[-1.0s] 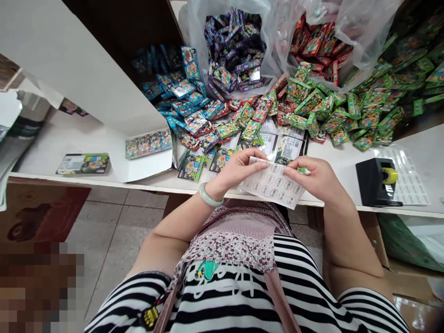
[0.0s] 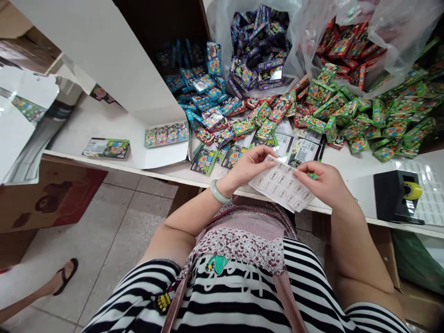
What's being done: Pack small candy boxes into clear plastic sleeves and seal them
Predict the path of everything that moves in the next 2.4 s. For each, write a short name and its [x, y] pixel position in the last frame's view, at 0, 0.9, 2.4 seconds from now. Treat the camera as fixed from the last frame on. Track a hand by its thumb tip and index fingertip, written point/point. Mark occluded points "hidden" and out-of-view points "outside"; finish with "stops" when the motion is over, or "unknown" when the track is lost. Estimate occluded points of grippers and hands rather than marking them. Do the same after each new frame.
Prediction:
white sticker sheet: [283, 186] [293, 180] [339, 177]
left hand: [279, 164]/[274, 161] [285, 162]/[276, 158] [331, 171]/[340, 163]
right hand: [295, 173]/[296, 178] [319, 175]/[322, 167] [353, 189]/[351, 183]

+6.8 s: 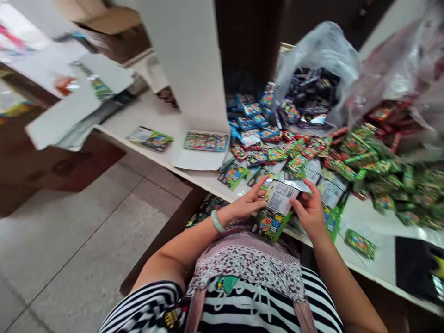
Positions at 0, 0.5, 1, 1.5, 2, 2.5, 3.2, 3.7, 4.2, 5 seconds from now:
clear sleeve with printed card: [275, 209] [283, 210] [288, 216] [287, 218] [288, 216] [291, 218] [290, 218] [293, 219] [304, 225] [291, 226]
left hand: [268, 203]/[269, 175] [274, 201]/[276, 179] [281, 190]/[280, 183] [284, 194]/[280, 193] [281, 197]/[278, 200] [283, 200]/[282, 199] [284, 193]/[278, 189] [289, 195]/[283, 189] [294, 199]/[289, 196] [293, 198]/[287, 198]
right hand: [288, 200]/[301, 182] [296, 200]/[299, 190] [301, 197]/[303, 193] [295, 201]/[297, 200] [297, 202]/[296, 203] [298, 205]/[296, 204] [398, 245]/[392, 238] [386, 250]/[379, 248] [398, 239]/[395, 238] [292, 196]/[296, 199]

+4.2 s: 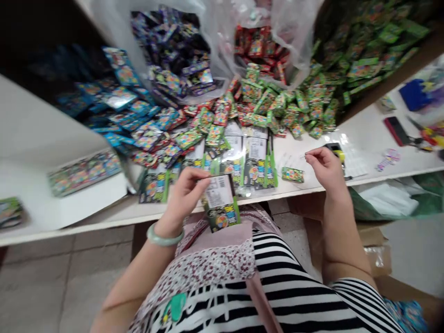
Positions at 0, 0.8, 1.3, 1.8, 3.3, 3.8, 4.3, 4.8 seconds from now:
clear sleeve with printed card: [221, 202] [184, 222] [189, 227] [192, 236] [158, 179] [194, 171] [198, 171] [202, 179]
green candy box: hidden hidden hidden hidden [246, 149] [249, 147] [252, 155] [233, 171]
left hand: [209, 180]/[205, 179] [199, 183]/[199, 184] [221, 188]/[212, 180] [208, 195]/[208, 184] [159, 268]/[183, 222] [206, 187]/[198, 162] [205, 184]/[200, 157] [204, 195]/[204, 162]
right hand: [304, 158]/[304, 158] [199, 180]/[207, 180] unknown

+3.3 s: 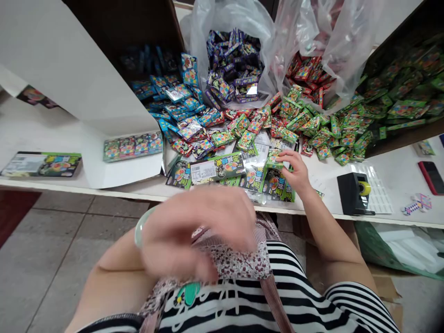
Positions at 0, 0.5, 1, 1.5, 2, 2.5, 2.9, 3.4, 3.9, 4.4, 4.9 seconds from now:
clear sleeve with printed card: [219, 167] [223, 167] [225, 168] [231, 176] [226, 172] [216, 167] [207, 164] [218, 169] [218, 172] [221, 173] [227, 179]
green candy box: [275, 158] [276, 158] [276, 166] [260, 176] [247, 164] hidden hidden hidden hidden hidden hidden
red candy box: hidden hidden hidden hidden [261, 120] [264, 115] [267, 127] [273, 163] [268, 170] [263, 165] [250, 173]
left hand: [214, 241]/[225, 210] [229, 185]/[227, 161] [228, 182]/[230, 156] [227, 191]/[235, 162] [228, 189]/[227, 157] [220, 185]/[213, 153] [214, 181]/[204, 150] [221, 185]/[214, 155] [222, 189]/[218, 158] [222, 191]/[220, 159] [227, 197]/[229, 164]
right hand: [281, 166]/[277, 161] [274, 158]/[279, 148] [279, 176]/[269, 158] [262, 185]/[249, 167] [246, 179]/[241, 160] [254, 122]/[264, 111] [274, 117]/[275, 117] [283, 168]/[286, 167] [272, 183]/[262, 161] [263, 177]/[259, 156] [251, 184]/[240, 165]

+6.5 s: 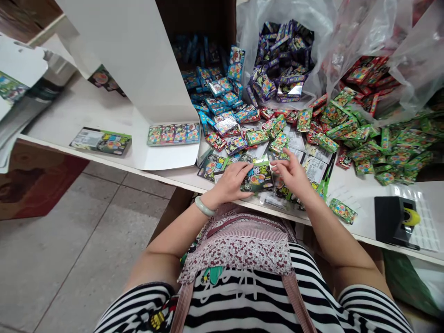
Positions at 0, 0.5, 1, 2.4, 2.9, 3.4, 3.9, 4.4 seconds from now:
clear sleeve with printed card: [254, 177] [235, 165] [226, 159] [253, 181] [255, 178] [236, 173] [228, 164] [251, 170]
purple candy box: hidden [264, 87] [279, 118] [283, 181] [272, 177] hidden hidden hidden
blue candy box: hidden hidden hidden hidden [246, 116] [241, 115] [244, 115] [280, 167]
left hand: [253, 194]/[254, 166] [239, 184]/[231, 149] [231, 178]/[222, 146] [250, 200]/[257, 167] [255, 197]/[257, 164] [240, 196]/[233, 157] [233, 185]/[224, 149] [252, 189]/[249, 157]
right hand: [275, 167]/[277, 152] [260, 85]/[265, 77] [281, 112]/[277, 115] [285, 191]/[273, 172] [275, 181]/[268, 172] [246, 111]/[243, 110] [252, 116]/[252, 115] [283, 169]/[283, 149]

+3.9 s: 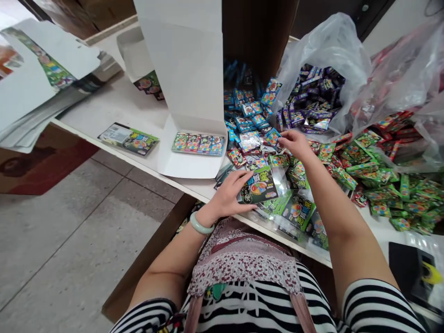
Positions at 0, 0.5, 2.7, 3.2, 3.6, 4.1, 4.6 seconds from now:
clear sleeve with printed card: [255, 186] [275, 194] [271, 211] [269, 212] [273, 201] [281, 228] [277, 230]
blue candy box: [273, 139] [316, 203] hidden hidden hidden [296, 214] [290, 208]
left hand: [256, 207]/[255, 171] [272, 213]/[275, 181] [272, 236]/[271, 193] [284, 239]/[277, 192] [278, 223]/[267, 185] [277, 224]/[272, 197] [272, 229]/[268, 200]
right hand: [278, 140]/[278, 138] [311, 201]/[312, 180] unknown

